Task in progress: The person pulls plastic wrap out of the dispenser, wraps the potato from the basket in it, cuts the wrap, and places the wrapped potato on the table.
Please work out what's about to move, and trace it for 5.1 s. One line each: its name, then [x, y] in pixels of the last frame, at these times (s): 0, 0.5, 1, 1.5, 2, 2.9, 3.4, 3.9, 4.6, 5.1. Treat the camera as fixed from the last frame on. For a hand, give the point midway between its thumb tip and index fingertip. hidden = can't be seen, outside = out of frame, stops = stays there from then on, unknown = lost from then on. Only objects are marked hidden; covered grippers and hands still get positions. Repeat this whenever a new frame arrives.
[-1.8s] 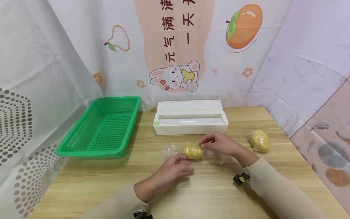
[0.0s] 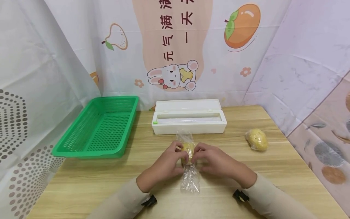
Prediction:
yellow potato in clear plastic wrap: [189, 152] [188, 151] [189, 152] [190, 155] [189, 158] [190, 160] [190, 160] [194, 161] stops
left hand: [184, 169] [186, 165] [184, 163] [186, 163] [184, 158] [186, 153] [185, 152] [188, 162] [182, 154] [185, 161]
right hand: [195, 169] [192, 166] [192, 167] [193, 159] [193, 154] [193, 152] [194, 151] [191, 151] [198, 155] [200, 153]

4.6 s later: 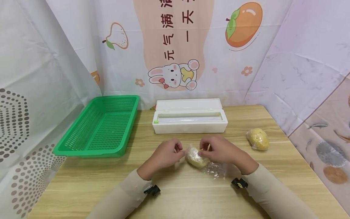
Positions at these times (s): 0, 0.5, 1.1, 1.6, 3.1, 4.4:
left hand: [183, 154] [185, 160] [188, 159] [188, 157] [189, 155] [190, 162]
right hand: [199, 154] [201, 152] [198, 155] [196, 160] [194, 156] [192, 154]

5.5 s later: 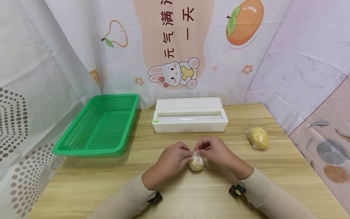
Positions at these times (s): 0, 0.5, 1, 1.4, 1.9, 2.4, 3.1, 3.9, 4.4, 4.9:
yellow potato in clear plastic wrap: [196, 162] [193, 160] [195, 158] [193, 151] [193, 150] [192, 153] [194, 154] [202, 152] [217, 150] [229, 147]
left hand: [193, 158] [186, 151] [187, 155] [186, 149] [186, 146] [186, 150] [187, 150] [195, 149] [211, 147] [224, 144]
right hand: [196, 153] [194, 155] [195, 155] [196, 150] [195, 148] [196, 152] [198, 148] [256, 122] [263, 130] [263, 132]

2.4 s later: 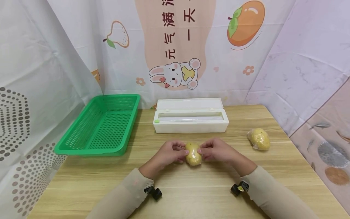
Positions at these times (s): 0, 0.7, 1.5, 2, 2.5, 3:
yellow potato in clear plastic wrap: [193, 154] [195, 154] [203, 153] [218, 151] [230, 148] [242, 144]
left hand: [187, 151] [188, 151] [196, 150] [211, 148] [224, 145] [237, 141]
right hand: [196, 152] [199, 149] [257, 123] [264, 131] stops

